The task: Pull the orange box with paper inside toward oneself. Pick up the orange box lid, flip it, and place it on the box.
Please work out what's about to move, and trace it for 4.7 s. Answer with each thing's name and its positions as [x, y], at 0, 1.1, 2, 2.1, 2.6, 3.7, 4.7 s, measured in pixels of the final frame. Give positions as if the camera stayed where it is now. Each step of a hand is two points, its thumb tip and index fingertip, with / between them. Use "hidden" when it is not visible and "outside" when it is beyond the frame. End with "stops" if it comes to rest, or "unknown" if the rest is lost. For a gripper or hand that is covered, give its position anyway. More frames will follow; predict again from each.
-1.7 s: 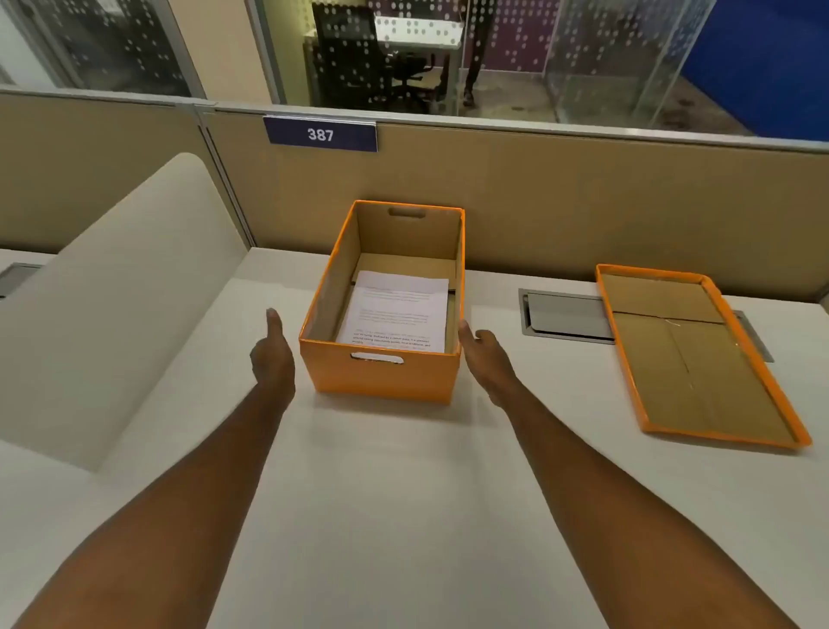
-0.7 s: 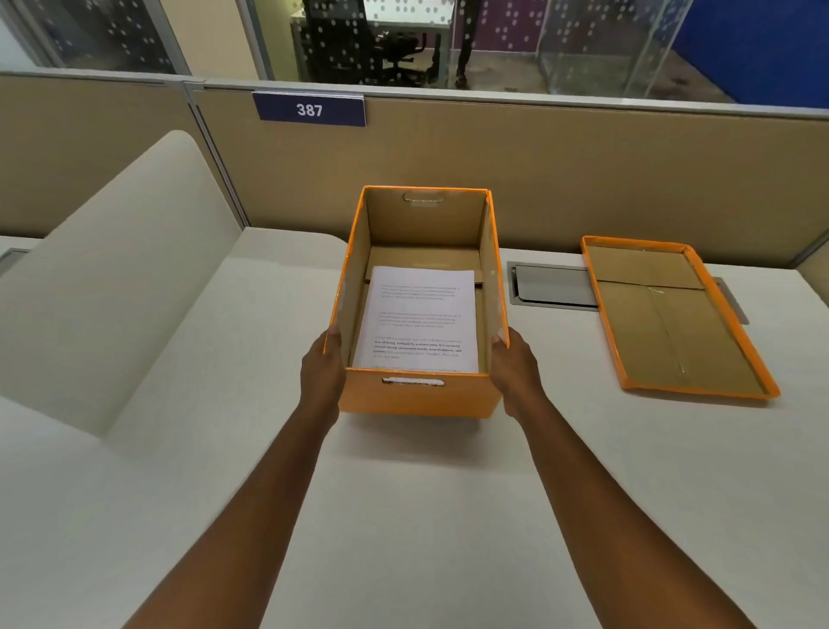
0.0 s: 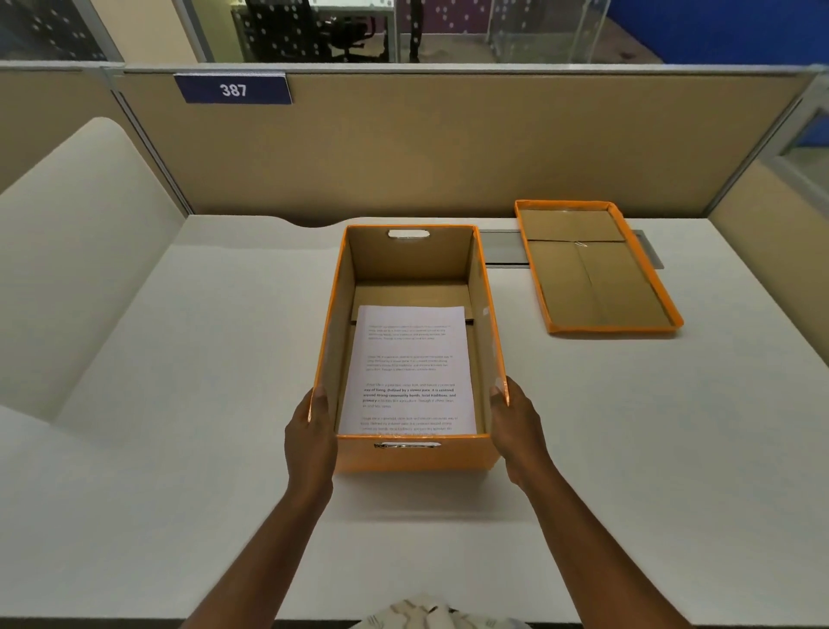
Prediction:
orange box lid: [593, 266] [593, 266] [590, 270] [591, 274] [601, 273] [501, 200] [420, 282]
left hand: [320, 386]/[321, 381] [565, 286]/[545, 296] [565, 301]/[548, 305] [564, 304]/[550, 310] [567, 315]/[545, 311] [492, 204]/[491, 204] [344, 290]/[337, 290]
right hand: [498, 386]/[501, 373] [583, 299]/[584, 315] [658, 310]/[669, 313] [666, 310]/[671, 317] [701, 293]/[693, 295] [502, 215]/[527, 189] [492, 293]/[518, 300]

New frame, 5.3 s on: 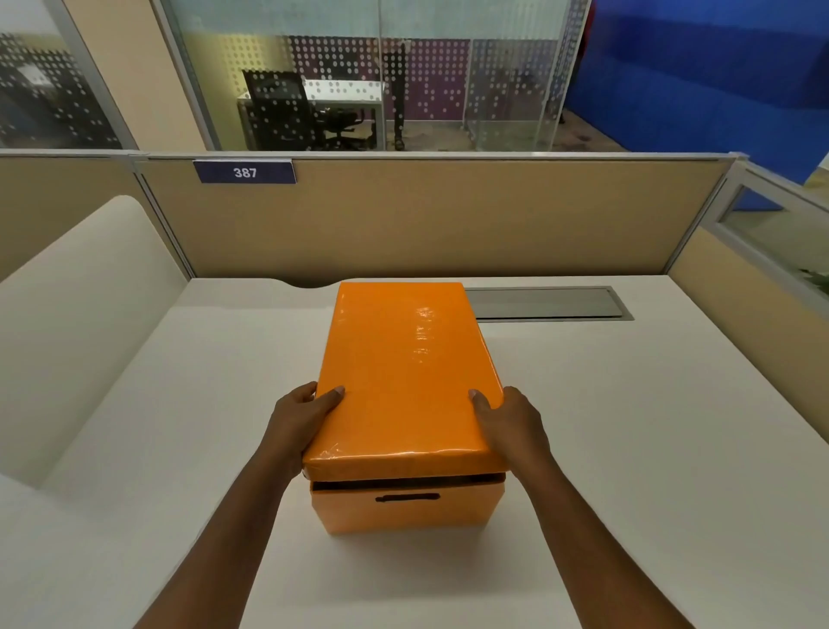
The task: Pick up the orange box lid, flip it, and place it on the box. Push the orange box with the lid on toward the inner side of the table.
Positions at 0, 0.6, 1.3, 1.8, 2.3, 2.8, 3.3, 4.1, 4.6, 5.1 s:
orange cardboard box with paper inside: [407, 454] [407, 454] [407, 454] [407, 454] [407, 454] [407, 454] [407, 454] [407, 454] [340, 346] [215, 283]
orange box lid: [405, 374] [406, 376] [404, 386] [402, 390] [404, 387] [406, 386] [409, 392] [409, 383] [395, 379] [295, 315]
left hand: [341, 385]/[322, 383] [340, 403]/[334, 400] [339, 417]/[324, 409] [339, 422]/[314, 409] [338, 366]/[317, 350] [344, 361]/[328, 342] [359, 317]/[343, 300] [308, 379]/[302, 380] [303, 398]/[314, 386] [204, 332]/[213, 330]
right hand: [472, 387]/[498, 390] [471, 401]/[497, 402] [469, 423]/[496, 417] [471, 434]/[504, 409] [465, 376]/[485, 354] [463, 361]/[476, 345] [449, 305]/[463, 293] [483, 367]/[488, 366] [486, 389]/[468, 380] [358, 322]/[366, 316]

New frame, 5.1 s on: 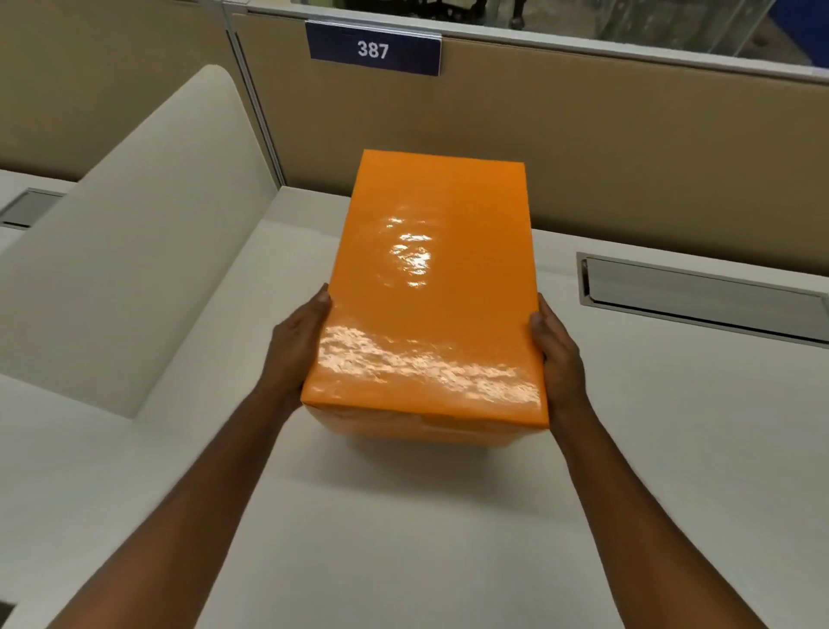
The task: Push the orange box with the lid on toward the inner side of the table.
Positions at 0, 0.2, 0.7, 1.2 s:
orange cardboard box with paper inside: [434, 309] [384, 275] [315, 250] [301, 245]
orange box lid: [435, 279] [382, 239] [306, 209] [290, 204]
left hand: [324, 290]/[331, 283] [274, 248]/[284, 252] [207, 206]/[214, 216] [195, 199]/[200, 205]
right hand: [526, 309]/[524, 292] [460, 269]/[466, 258] [366, 227]/[388, 223] [339, 215]/[367, 218]

